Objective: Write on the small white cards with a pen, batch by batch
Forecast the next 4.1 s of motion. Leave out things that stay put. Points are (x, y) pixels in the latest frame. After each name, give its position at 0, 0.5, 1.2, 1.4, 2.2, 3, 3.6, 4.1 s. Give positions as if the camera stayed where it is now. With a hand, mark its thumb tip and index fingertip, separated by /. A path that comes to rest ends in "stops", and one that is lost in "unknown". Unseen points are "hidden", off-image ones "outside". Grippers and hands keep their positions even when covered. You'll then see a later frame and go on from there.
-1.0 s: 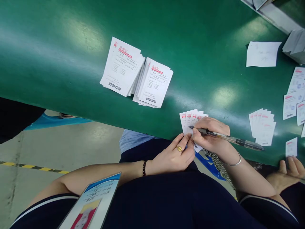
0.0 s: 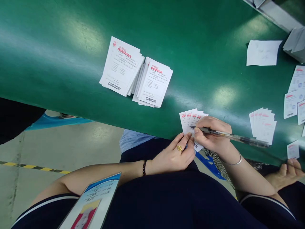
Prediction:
clear and black pen: (229, 136) (232, 138) (229, 139) (229, 139) (236, 139) (233, 141) (241, 136) (238, 143)
right hand: (196, 129)/(198, 132) (198, 130)/(199, 132) (197, 129)/(199, 132) (198, 129)/(199, 132) (201, 131)/(203, 132) (201, 130)/(203, 134) (206, 130)/(208, 132) (205, 132)/(208, 135)

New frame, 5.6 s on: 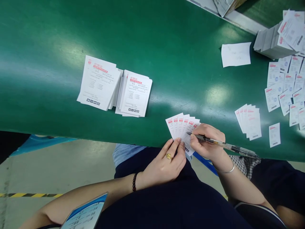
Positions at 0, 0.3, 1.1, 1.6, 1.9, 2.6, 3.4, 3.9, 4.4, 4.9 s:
clear and black pen: (222, 144) (222, 144) (225, 147) (224, 147) (224, 147) (242, 153) (227, 150) (226, 150) (232, 149) (240, 148)
right hand: (192, 134)/(195, 138) (192, 134)/(195, 138) (196, 136)/(198, 140) (196, 136)/(198, 139) (196, 136)/(197, 140) (202, 140)/(205, 143) (199, 139)/(200, 143) (199, 139)/(200, 142) (200, 139)/(203, 142) (215, 136)/(213, 131)

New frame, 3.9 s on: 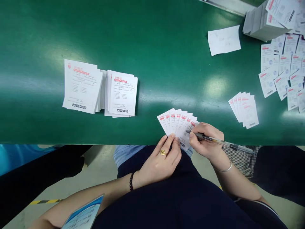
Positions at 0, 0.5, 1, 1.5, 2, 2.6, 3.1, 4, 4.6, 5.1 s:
clear and black pen: (219, 141) (225, 140) (233, 138) (211, 146) (213, 141) (213, 143) (209, 142) (210, 147) (206, 146) (206, 147)
batch of small white cards: (178, 127) (179, 127) (182, 130) (184, 133) (183, 133) (182, 133) (182, 132) (183, 133) stops
left hand: (176, 153)/(180, 143) (176, 153)/(180, 144) (173, 156)/(179, 144) (172, 154)/(179, 143) (171, 155)/(179, 144) (170, 156)/(179, 145) (171, 156)/(179, 145) (171, 157)/(179, 146) (177, 149)/(180, 148) (177, 149)/(181, 149)
right hand: (192, 133)/(193, 136) (193, 133)/(196, 136) (208, 128)/(206, 123) (201, 135)/(206, 128) (201, 130)/(202, 120) (199, 134)/(206, 124) (198, 133)/(201, 126) (202, 139)/(205, 135) (201, 138)/(200, 138) (201, 138)/(202, 137)

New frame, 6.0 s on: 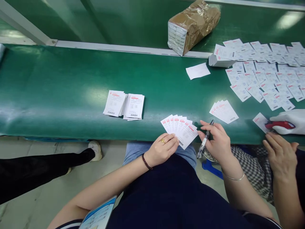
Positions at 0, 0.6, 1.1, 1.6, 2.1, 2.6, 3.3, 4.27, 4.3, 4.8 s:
clear and black pen: (205, 139) (223, 139) (231, 141) (220, 145) (223, 144) (196, 139) (141, 111) (144, 111) (144, 111) (150, 141)
batch of small white cards: (179, 129) (188, 128) (209, 116) stops
batch of small white cards: (134, 106) (134, 106) (134, 106) (134, 106) (134, 106) (134, 106) (133, 107) (134, 107) (134, 108) (138, 135)
thin fan of small white cards: (224, 111) (227, 112) (245, 114) stops
left hand: (175, 145)/(180, 144) (192, 149)/(191, 142) (214, 141)/(209, 127) (213, 139)/(211, 126) (201, 148)/(208, 139) (139, 148)/(143, 142) (110, 147)/(110, 141) (115, 136)/(124, 129) (116, 135)/(125, 128) (135, 138)/(147, 128)
right hand: (199, 132)/(200, 130) (217, 131)/(219, 128) (225, 136)/(223, 133) (270, 109)/(252, 105) (215, 139)/(216, 137) (183, 130)/(185, 127) (137, 120)/(132, 105) (137, 120)/(140, 103) (137, 120)/(141, 103) (138, 151)/(140, 138)

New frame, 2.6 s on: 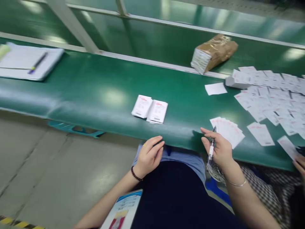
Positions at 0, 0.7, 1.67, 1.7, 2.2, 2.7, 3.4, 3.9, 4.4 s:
clear and black pen: (212, 148) (162, 116) (167, 116) (167, 116) (171, 144) (212, 175) (205, 144) (200, 133) (201, 132)
batch of small white cards: (158, 111) (155, 112) (157, 112) (158, 112) (161, 136) (180, 172) (182, 144) (177, 131) (175, 129)
left hand: (158, 149)/(163, 144) (133, 144)/(136, 139) (142, 135)/(148, 130) (143, 134)/(149, 129) (163, 138)/(168, 131) (187, 180)/(188, 172) (187, 148)/(186, 143) (180, 134)/(181, 131) (180, 133)/(178, 127)
right hand: (200, 138)/(202, 136) (156, 124)/(155, 110) (158, 123)/(165, 109) (158, 123)/(165, 109) (158, 151)/(164, 139) (190, 160)/(199, 155) (189, 134)/(198, 133) (184, 125)/(193, 125) (185, 125)/(195, 125)

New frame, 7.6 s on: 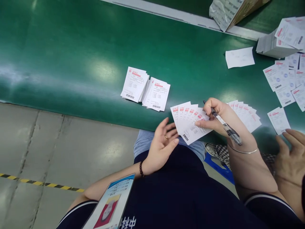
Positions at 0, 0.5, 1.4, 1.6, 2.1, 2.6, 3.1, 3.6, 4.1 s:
clear and black pen: (223, 123) (212, 121) (206, 117) (205, 117) (207, 117) (211, 117) (216, 125) (213, 125) (211, 127)
left hand: (179, 138)/(170, 116) (178, 141)/(185, 132) stops
right hand: (194, 124)/(209, 115) (195, 119)/(203, 112) (196, 111)/(202, 108) (196, 111)/(202, 109) (197, 110)/(201, 111) (201, 109)/(205, 108) (203, 117)/(209, 115) (202, 118)/(208, 118) (202, 118)/(207, 120)

